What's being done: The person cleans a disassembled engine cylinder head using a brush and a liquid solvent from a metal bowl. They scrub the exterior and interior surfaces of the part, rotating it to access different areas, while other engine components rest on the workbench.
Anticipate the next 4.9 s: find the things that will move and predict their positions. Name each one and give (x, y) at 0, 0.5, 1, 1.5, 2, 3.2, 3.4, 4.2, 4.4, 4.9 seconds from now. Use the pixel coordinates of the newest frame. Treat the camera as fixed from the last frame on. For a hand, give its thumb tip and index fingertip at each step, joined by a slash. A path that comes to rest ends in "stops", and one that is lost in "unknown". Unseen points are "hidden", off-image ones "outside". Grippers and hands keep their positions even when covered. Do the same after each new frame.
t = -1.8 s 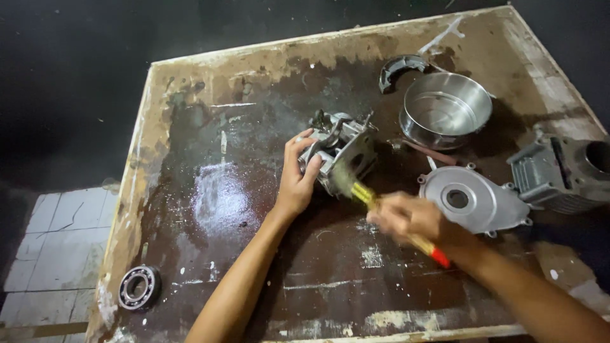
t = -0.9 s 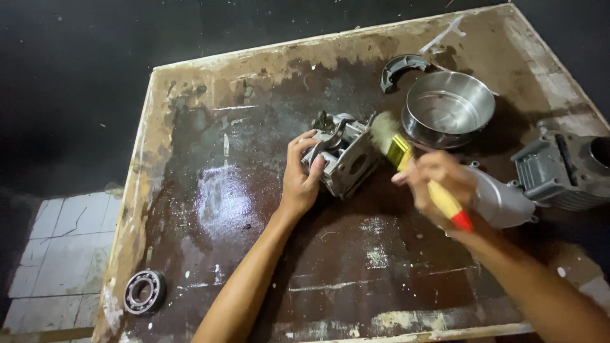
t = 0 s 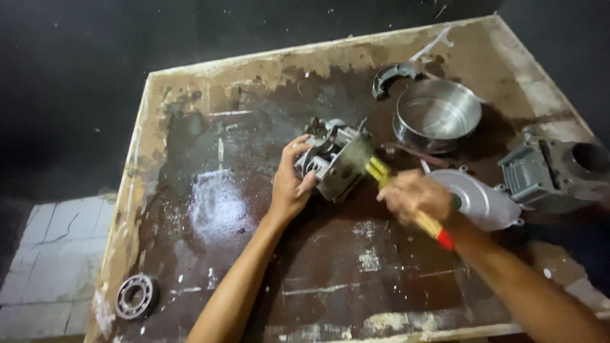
yellow paintbrush with red tip: (400, 194) (385, 226) (398, 208) (408, 195) (422, 168) (420, 168) (413, 190) (411, 195) (426, 164) (425, 190)
left hand: (314, 171)/(307, 146) (323, 188)/(309, 144) (326, 192)/(315, 147) (333, 190)/(313, 150) (340, 196)/(317, 154) (339, 201)/(316, 153) stops
right hand: (371, 220)/(367, 219) (390, 216)/(390, 215) (386, 209)/(375, 201) (397, 182)/(398, 186) (412, 174)/(420, 179) (402, 172)/(405, 177) (403, 186)/(408, 183) (405, 186)/(407, 188) (420, 162)/(424, 165) (410, 182)/(419, 181)

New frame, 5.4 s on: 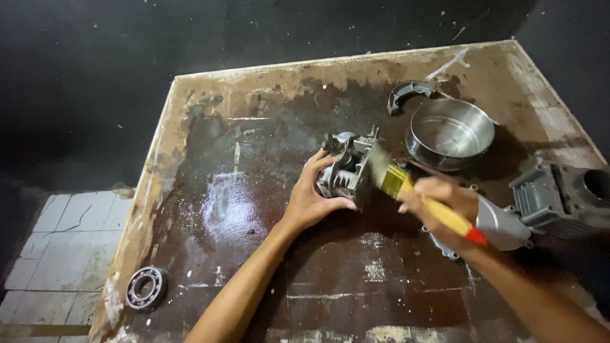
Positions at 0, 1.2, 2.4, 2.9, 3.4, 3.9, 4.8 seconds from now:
yellow paintbrush with red tip: (425, 198) (432, 185) (430, 209) (431, 199) (494, 122) (469, 112) (435, 177)
right hand: (413, 194)/(422, 189) (415, 185)/(426, 179) (417, 209)/(419, 201) (411, 188)/(420, 186) (477, 110)/(488, 114) (450, 113)/(458, 115) (412, 175)/(419, 177)

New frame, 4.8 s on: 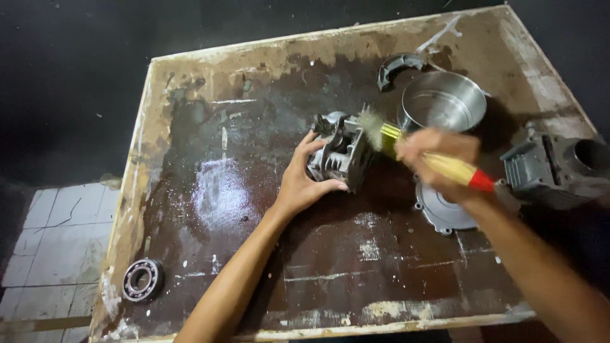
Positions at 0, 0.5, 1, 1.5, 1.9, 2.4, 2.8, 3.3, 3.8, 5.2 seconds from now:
yellow paintbrush with red tip: (425, 155) (424, 179) (423, 166) (434, 155) (429, 159) (440, 147) (425, 164) (434, 151) (425, 171) (426, 167)
right hand: (402, 155)/(409, 156) (403, 175)/(408, 171) (397, 157)/(410, 159) (410, 145)/(423, 144) (413, 143)/(427, 142) (415, 140)/(425, 136) (408, 151)/(423, 147) (412, 141)/(425, 139) (406, 160)/(418, 155) (404, 148)/(415, 148)

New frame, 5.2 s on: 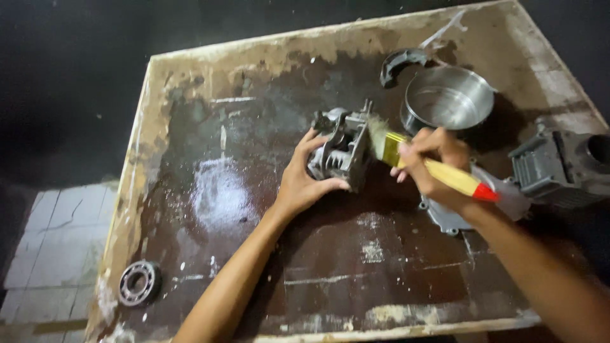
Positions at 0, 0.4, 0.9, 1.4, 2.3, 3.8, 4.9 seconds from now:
yellow paintbrush with red tip: (430, 166) (433, 173) (428, 167) (434, 156) (431, 168) (435, 149) (424, 171)

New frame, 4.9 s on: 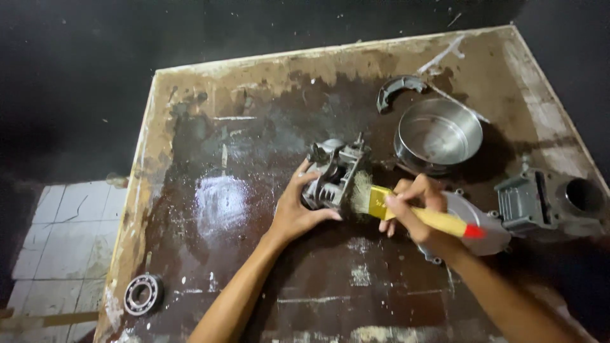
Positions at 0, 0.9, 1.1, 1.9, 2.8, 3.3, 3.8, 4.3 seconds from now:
grey metal cylinder head: (336, 177) (337, 178) (337, 178) (338, 177) (323, 161) (335, 179) (331, 175) (320, 178)
yellow paintbrush with red tip: (415, 212) (412, 218) (412, 210) (438, 187) (425, 192) (429, 193) (420, 190) (411, 196)
left hand: (337, 217)/(316, 174) (338, 219)/(318, 174) (338, 220)/(318, 174) (351, 216)/(315, 169) (315, 154)/(296, 134) (329, 167)/(322, 146) (314, 155)/(307, 146) (291, 161)/(299, 166)
right hand: (397, 192)/(408, 190) (390, 201)/(396, 202) (395, 195)/(402, 195) (417, 173)/(421, 175) (407, 175)/(416, 182) (410, 173)/(419, 177) (405, 172)/(414, 174) (400, 176)/(405, 176)

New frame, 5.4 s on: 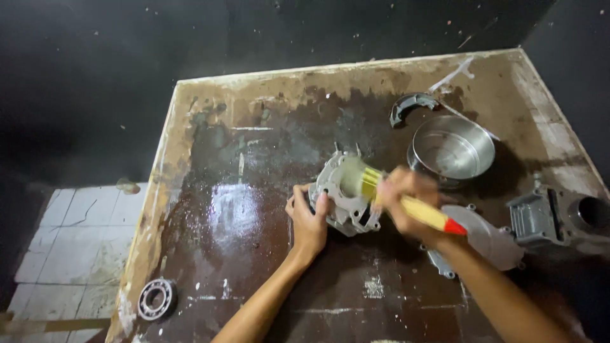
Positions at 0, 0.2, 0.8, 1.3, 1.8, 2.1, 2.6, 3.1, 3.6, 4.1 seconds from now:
yellow paintbrush with red tip: (400, 200) (415, 185) (405, 188) (383, 199) (411, 196) (448, 191) (490, 134) (451, 146) (414, 185) (402, 207)
left hand: (327, 197)/(314, 188) (328, 200)/(315, 189) (322, 206)/(317, 190) (318, 204)/(317, 190) (320, 203)/(318, 188) (309, 206)/(310, 191) (301, 205)/(304, 188) (305, 204)/(305, 189) (317, 200)/(314, 187) (319, 201)/(316, 185)
right hand: (381, 188)/(388, 193) (395, 179)/(404, 184) (382, 180)/(389, 186) (359, 187)/(368, 187) (388, 189)/(397, 192) (418, 188)/(432, 194) (476, 126)/(487, 128) (429, 145)/(440, 150) (390, 176)/(397, 177) (376, 194)/(383, 200)

